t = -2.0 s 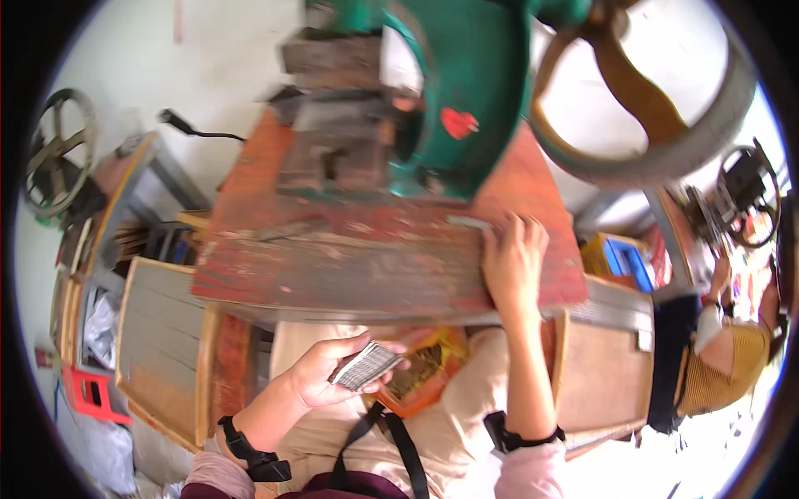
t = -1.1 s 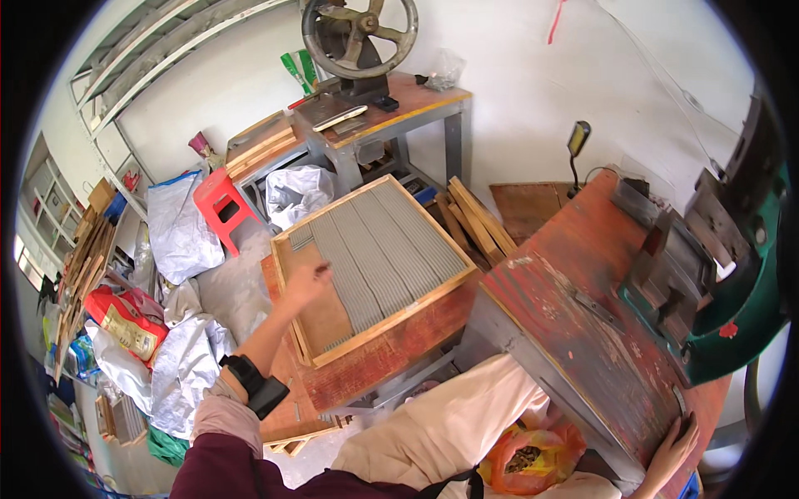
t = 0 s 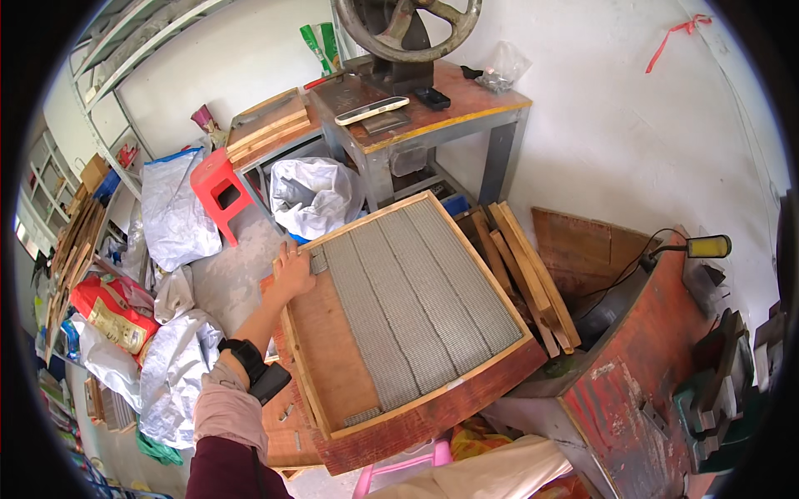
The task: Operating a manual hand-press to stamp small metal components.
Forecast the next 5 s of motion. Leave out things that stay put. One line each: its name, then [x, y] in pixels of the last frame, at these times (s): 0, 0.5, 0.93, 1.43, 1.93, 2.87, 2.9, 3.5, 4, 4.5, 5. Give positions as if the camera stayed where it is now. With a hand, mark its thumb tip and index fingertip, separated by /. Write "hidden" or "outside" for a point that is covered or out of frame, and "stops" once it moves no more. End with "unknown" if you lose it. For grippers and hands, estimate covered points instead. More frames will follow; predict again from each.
stack of grey metal strips: [316, 261] [336, 319] [321, 318] [572, 451] [636, 477] [639, 476] [639, 476] [647, 473] [735, 365] [730, 359] [740, 368]
flat dark metal bar: [659, 427] [659, 427] [659, 427] [659, 427] [659, 427] [659, 427] [659, 427] [659, 427] [659, 427] [661, 423] [735, 378]
left hand: [308, 279]/[306, 257] [332, 337]/[325, 309] [330, 334]/[320, 327] [554, 476]/[585, 442] [612, 484]/[650, 457] [612, 482]/[653, 457] [613, 482]/[654, 456] [628, 477]/[674, 441] [730, 362]/[757, 301] [636, 420]/[648, 402] [723, 363]/[728, 343]

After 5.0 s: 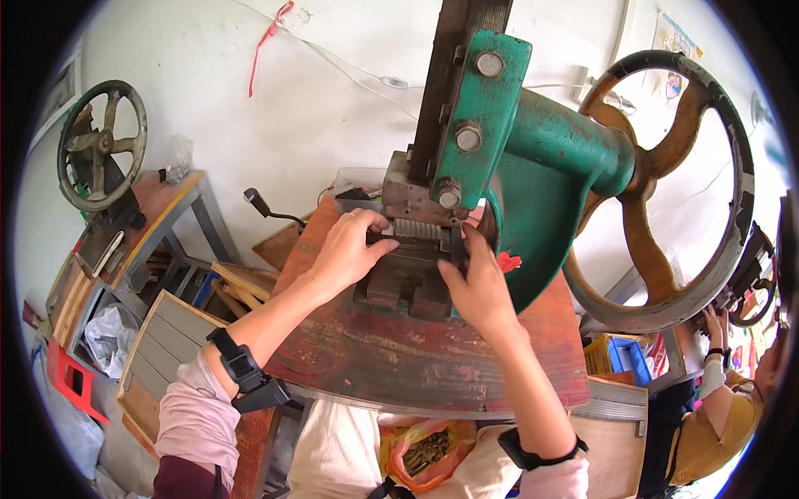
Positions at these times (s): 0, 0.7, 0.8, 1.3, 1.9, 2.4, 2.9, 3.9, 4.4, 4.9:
flat dark metal bar: [406, 245] [412, 245] [410, 246] [412, 245] [410, 242] [409, 242] [402, 241] [360, 335] [354, 327] [354, 327]
left hand: [391, 245]/[384, 228] [396, 245]/[389, 220] [398, 245]/[391, 220] [402, 247]/[393, 224] [400, 248]/[386, 228] [404, 242]/[381, 230] [402, 242]/[378, 232] [341, 337]/[340, 318] [424, 264]/[425, 228] [393, 254]/[394, 236]
right hand: [447, 263]/[472, 223] [736, 146]/[757, 133] [717, 122]/[737, 116] [700, 95]/[711, 114] [702, 95]/[710, 110] [641, 303]/[660, 300] [730, 190]/[724, 222] unknown

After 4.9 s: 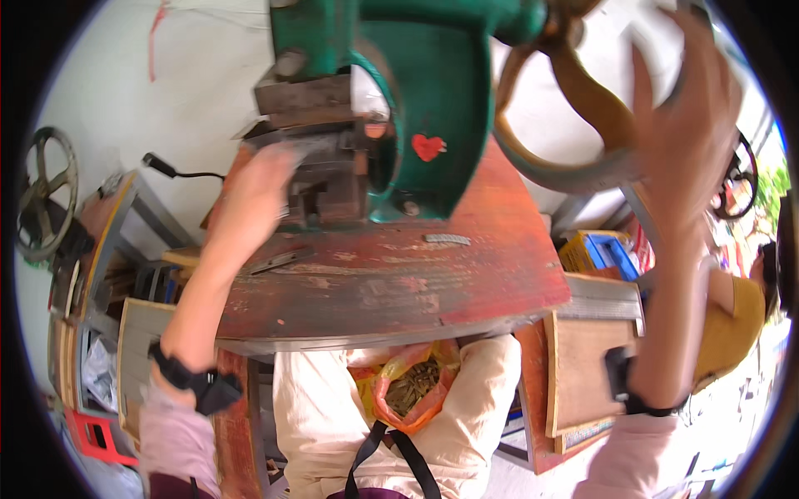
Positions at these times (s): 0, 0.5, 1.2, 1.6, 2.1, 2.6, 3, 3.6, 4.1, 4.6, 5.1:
stack of grey metal strips: [310, 150] [408, 395] [165, 404] [166, 402] [166, 402] hidden hidden hidden hidden hidden hidden
stack of grey metal strips: hidden hidden hidden [183, 410] [185, 427] [185, 428] [184, 387] [345, 297] [342, 301] [334, 304] [327, 281]
left hand: [289, 167]/[291, 151] [402, 380]/[417, 398] [169, 407]/[163, 400] [198, 437]/[183, 419] [194, 436]/[172, 424] [192, 439]/[180, 431] [190, 402]/[187, 378] [340, 325]/[342, 274] [343, 324]/[341, 277] [330, 332]/[321, 274] [317, 307]/[305, 241]

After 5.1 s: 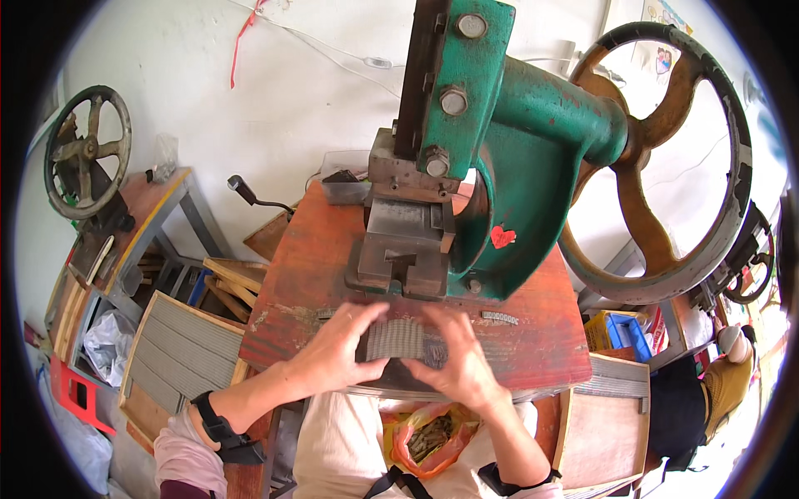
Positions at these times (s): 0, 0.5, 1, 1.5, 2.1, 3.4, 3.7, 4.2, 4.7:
stack of grey metal strips: [396, 339] [406, 216] stops
flat dark metal bar: [337, 312] [337, 312] [346, 312] [352, 316] [401, 228] [402, 227] [396, 226] stops
left hand: [381, 360]/[384, 302] [396, 227]/[357, 148] [348, 312]/[341, 287] [339, 318]/[340, 302] [385, 229]/[375, 204] [393, 231]/[375, 205] [398, 225]/[387, 224] [401, 226]/[394, 227] [400, 228]/[394, 229]
right hand: [407, 362]/[424, 305] [415, 229]/[458, 188] [423, 221]/[459, 182] [423, 221]/[458, 184] [450, 292]/[479, 248] [693, 79]/[709, 84] [702, 82]/[720, 113] [714, 218]/[714, 227] [679, 251]/[682, 253]

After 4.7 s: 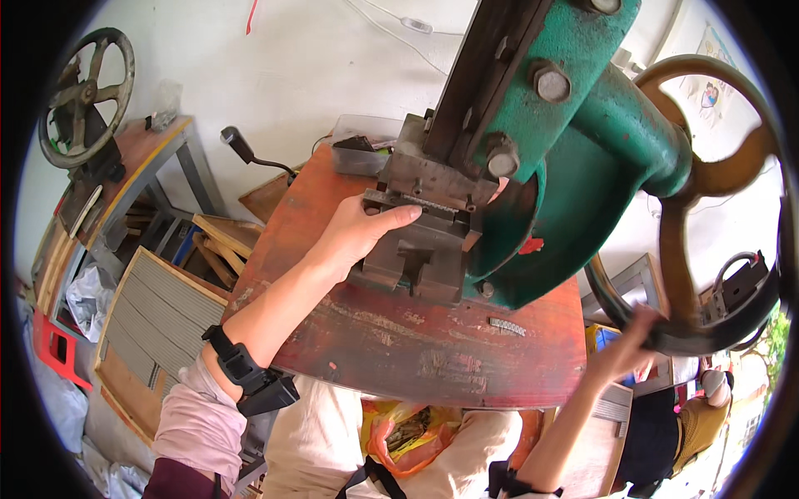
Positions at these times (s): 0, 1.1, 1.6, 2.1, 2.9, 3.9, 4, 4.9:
stack of grey metal strips: [428, 203] [428, 203] [430, 199] [415, 202] [410, 365] [394, 342] [395, 339] [362, 330]
flat dark metal bar: [409, 208] [345, 296] stops
left hand: [418, 214]/[409, 212] [399, 247]/[387, 182] [425, 216]/[410, 168] [413, 226]/[396, 189] [402, 382]/[408, 349] [391, 357]/[398, 325] [388, 353]/[399, 323] [366, 296]/[371, 300]
right hand: [707, 301]/[705, 301] [763, 150]/[772, 167] [762, 145]/[767, 165] [765, 144]/[769, 163] [732, 235]/[771, 216] [482, 349]/[491, 346] [483, 348]/[491, 346] [480, 341]/[491, 336]

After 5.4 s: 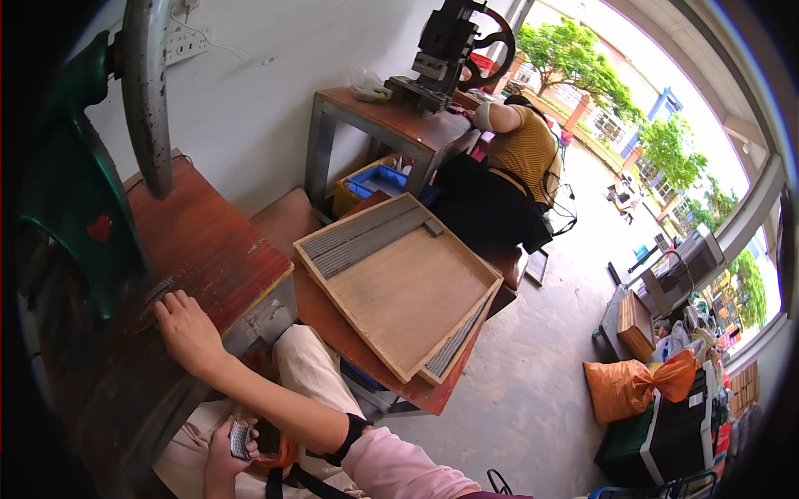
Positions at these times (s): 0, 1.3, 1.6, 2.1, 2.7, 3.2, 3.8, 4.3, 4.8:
stack of grey metal strips: [240, 439] outside hidden hidden hidden hidden hidden hidden hidden
single thin metal strip: hidden [172, 304] [178, 298] [172, 301] [176, 305] [167, 316] [160, 405] [150, 348] hidden
left hand: [229, 415]/[250, 422] outside unknown
right hand: [164, 323]/[162, 313] [185, 298]/[193, 287] [192, 293]/[199, 285] [177, 300]/[190, 290] [191, 304]/[193, 297] [184, 311]/[184, 306] [170, 387]/[163, 382] [144, 369]/[147, 355] [134, 317]/[119, 350]

